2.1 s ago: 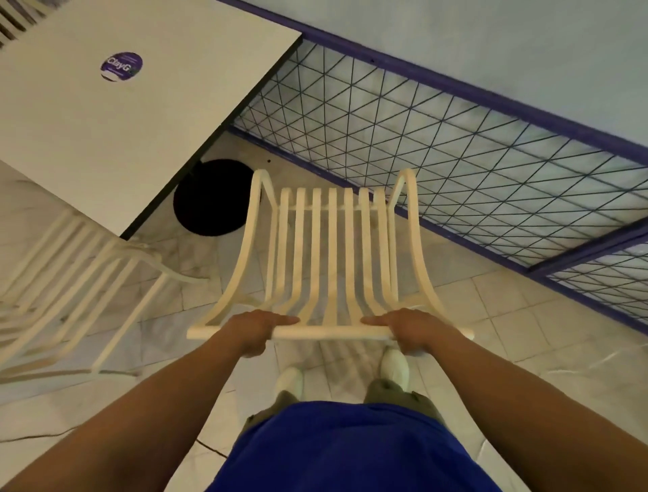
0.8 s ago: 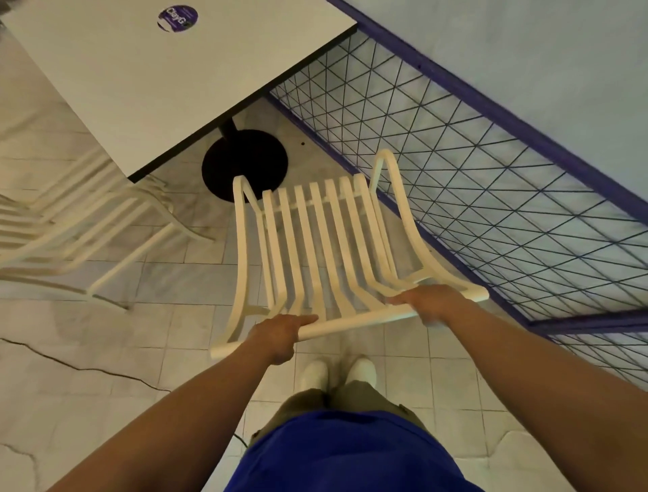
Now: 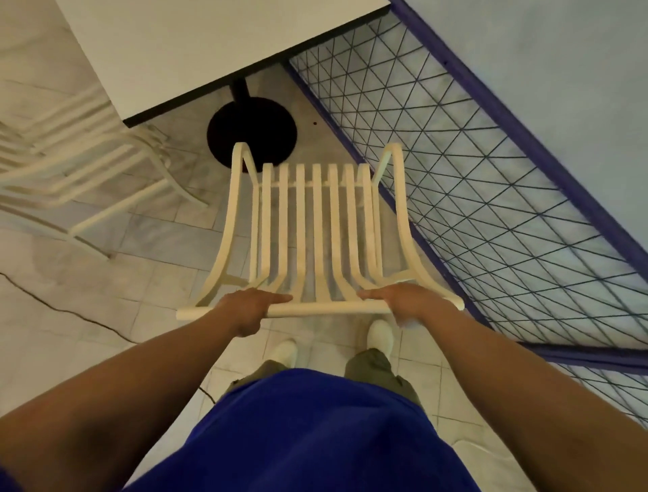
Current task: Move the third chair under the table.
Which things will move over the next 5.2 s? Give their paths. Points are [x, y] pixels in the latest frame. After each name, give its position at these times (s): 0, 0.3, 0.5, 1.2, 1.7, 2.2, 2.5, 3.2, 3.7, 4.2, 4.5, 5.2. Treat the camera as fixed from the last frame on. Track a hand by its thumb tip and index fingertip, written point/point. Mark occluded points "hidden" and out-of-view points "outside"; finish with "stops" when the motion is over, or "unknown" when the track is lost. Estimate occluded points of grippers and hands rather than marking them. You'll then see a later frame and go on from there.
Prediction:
cream slatted armchair: [318, 241] [337, 239] [349, 236] [364, 220] [362, 221] [392, 204] [399, 199] [396, 203] [407, 190] [407, 188] [399, 175] [379, 138]
left hand: [256, 316]/[290, 291] [277, 320]/[306, 290] [301, 318]/[326, 288] [351, 309]/[365, 273] [355, 311]/[366, 274] [385, 295]/[391, 258] [389, 293]/[395, 255] [387, 296]/[398, 252] [405, 278]/[413, 242] [406, 278]/[408, 243] [395, 260]/[400, 225] [357, 207]/[366, 180]
right hand: [399, 315]/[358, 289] [415, 303]/[373, 283] [438, 286]/[392, 275] [468, 248]/[424, 243] [470, 251]/[427, 244] [490, 222]/[447, 223] [495, 217]/[456, 217] [499, 215]/[457, 212] [511, 201]/[469, 201] [504, 205]/[466, 204] [493, 188]/[455, 189] [460, 143]/[425, 148]

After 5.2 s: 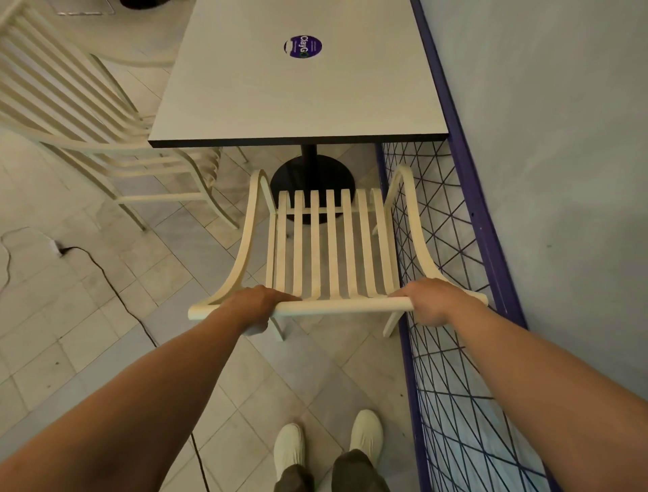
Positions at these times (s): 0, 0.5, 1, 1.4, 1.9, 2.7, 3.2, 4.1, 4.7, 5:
cream slatted armchair: [332, 259] [332, 251] [333, 251] [332, 252] [333, 257] [337, 257] [338, 244] stops
left hand: [267, 318]/[298, 294] [266, 307]/[296, 282] [265, 308]/[295, 286] [268, 307]/[296, 286] [267, 319]/[297, 296] [276, 314]/[307, 290] [281, 287]/[308, 266] [282, 291]/[312, 264] [280, 281]/[308, 260] [293, 286]/[311, 254]
right hand: [423, 314]/[384, 296] [420, 298]/[385, 285] [425, 302]/[386, 285] [426, 299]/[389, 283] [429, 314]/[391, 296] [434, 308]/[396, 288] [431, 282]/[395, 265] [433, 284]/[397, 267] [430, 272]/[396, 261] [422, 279]/[399, 254]

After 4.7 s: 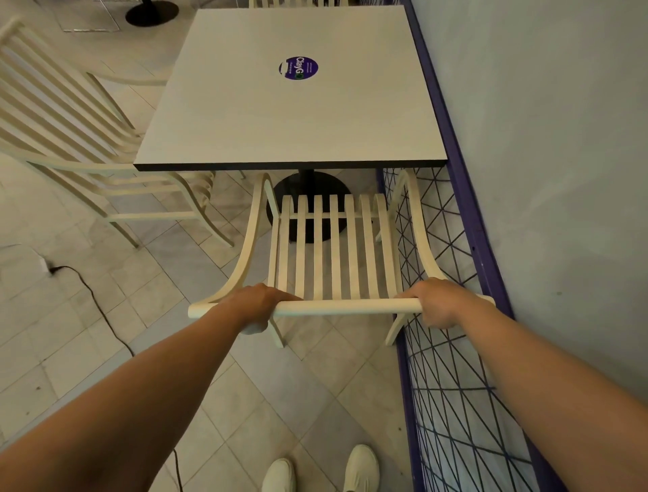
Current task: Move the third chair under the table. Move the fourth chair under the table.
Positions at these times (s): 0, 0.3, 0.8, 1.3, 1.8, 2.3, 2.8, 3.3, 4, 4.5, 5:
cream slatted armchair: [335, 262] [335, 263] [198, 189] stops
cream slatted armchair: [101, 159] [101, 159] [101, 159] [101, 159] [101, 159] [101, 159] [101, 159] [101, 159] [112, 141] [122, 148] [123, 148]
left hand: [264, 320]/[296, 296] [278, 326]/[299, 290] [279, 351]/[279, 302] [102, 402]/[100, 354] outside outside outside outside outside/[13, 52] outside/[9, 67] [7, 47]/[12, 65]
right hand: [428, 315]/[390, 299] [419, 322]/[394, 292] [341, 341]/[334, 298] [146, 359]/[152, 319] [12, 317]/[37, 283] [5, 213]/[33, 195] outside outside outside/[4, 82] outside/[1, 84] outside

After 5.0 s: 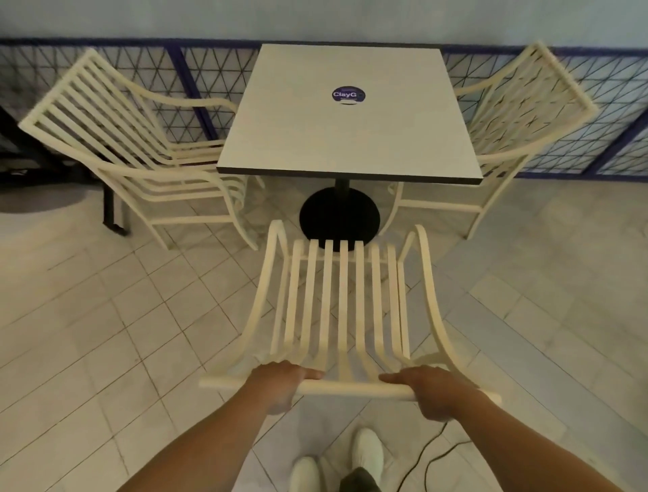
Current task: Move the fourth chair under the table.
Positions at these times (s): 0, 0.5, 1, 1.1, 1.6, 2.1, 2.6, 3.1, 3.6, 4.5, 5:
cream slatted armchair: [342, 325] [335, 310] [329, 280] [329, 276] [329, 273] [335, 268] [338, 258] [338, 257] [337, 250] stops
left hand: [284, 388]/[327, 368] [271, 362]/[316, 343] [261, 310]/[301, 298] [262, 303]/[301, 292] [256, 300]/[295, 286] [273, 288]/[309, 278] [279, 272]/[314, 263] [280, 272]/[313, 262] [283, 266]/[313, 256] [280, 261]/[313, 255] [285, 275]/[310, 257]
right hand: [419, 398]/[377, 369] [407, 376]/[366, 348] [379, 325]/[346, 303] [379, 320]/[346, 298] [374, 316]/[352, 293] [395, 304]/[363, 284] [398, 286]/[367, 269] [387, 288]/[360, 269] [384, 277]/[360, 263] [395, 278]/[366, 260] [384, 277]/[362, 259]

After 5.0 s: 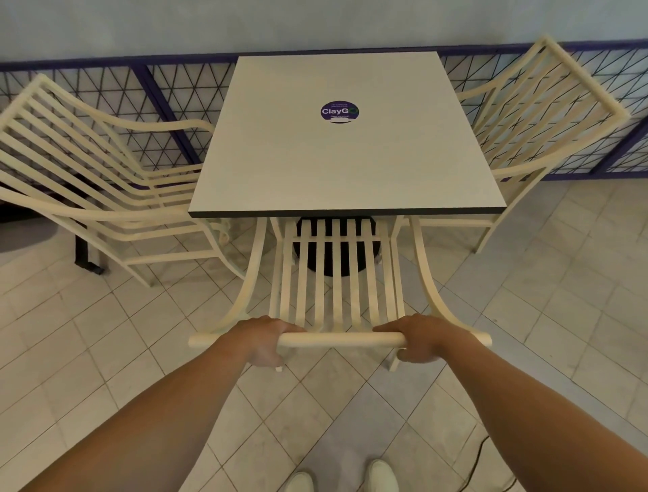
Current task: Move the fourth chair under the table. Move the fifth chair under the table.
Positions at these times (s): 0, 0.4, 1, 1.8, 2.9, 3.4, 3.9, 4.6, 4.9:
cream slatted armchair: [337, 286] [336, 288] [337, 289] [319, 251] stops
left hand: [277, 358]/[307, 327] [268, 343]/[309, 326] [271, 346]/[312, 329] [284, 412]/[281, 358] outside outside outside outside outside
right hand: [402, 353]/[372, 326] [411, 354]/[373, 331] [415, 353]/[378, 331] [347, 391]/[340, 344] outside outside outside outside outside

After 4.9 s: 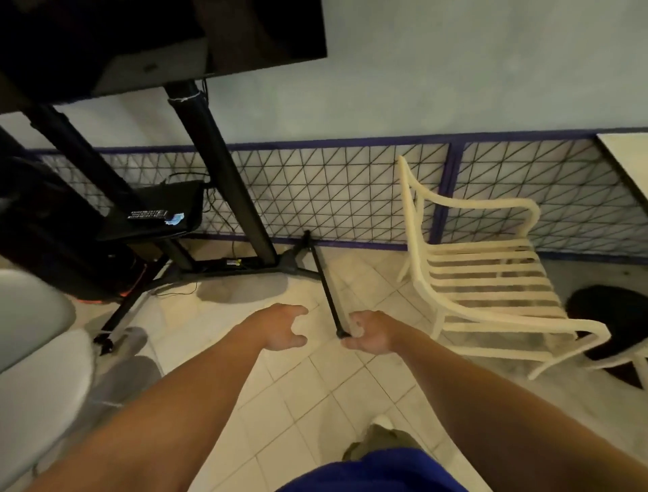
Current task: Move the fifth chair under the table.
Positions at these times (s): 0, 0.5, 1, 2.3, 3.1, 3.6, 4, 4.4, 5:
cream slatted armchair: [476, 274] [476, 274] [465, 261] [478, 267] [499, 250] [505, 249] [521, 247] stops
left hand: [306, 339]/[306, 307] [354, 233]/[365, 217] [386, 194]/[411, 187] [430, 182]/[445, 203] [457, 165]/[468, 181] [460, 162]/[477, 181] [474, 163]/[492, 178] stops
right hand: [339, 341]/[350, 316] [384, 244]/[403, 231] [398, 228]/[419, 228] [439, 240]/[451, 223] [463, 214]/[477, 203] [468, 222]/[482, 205] [485, 220]/[497, 203] [487, 212]/[502, 202] [489, 217]/[500, 201]

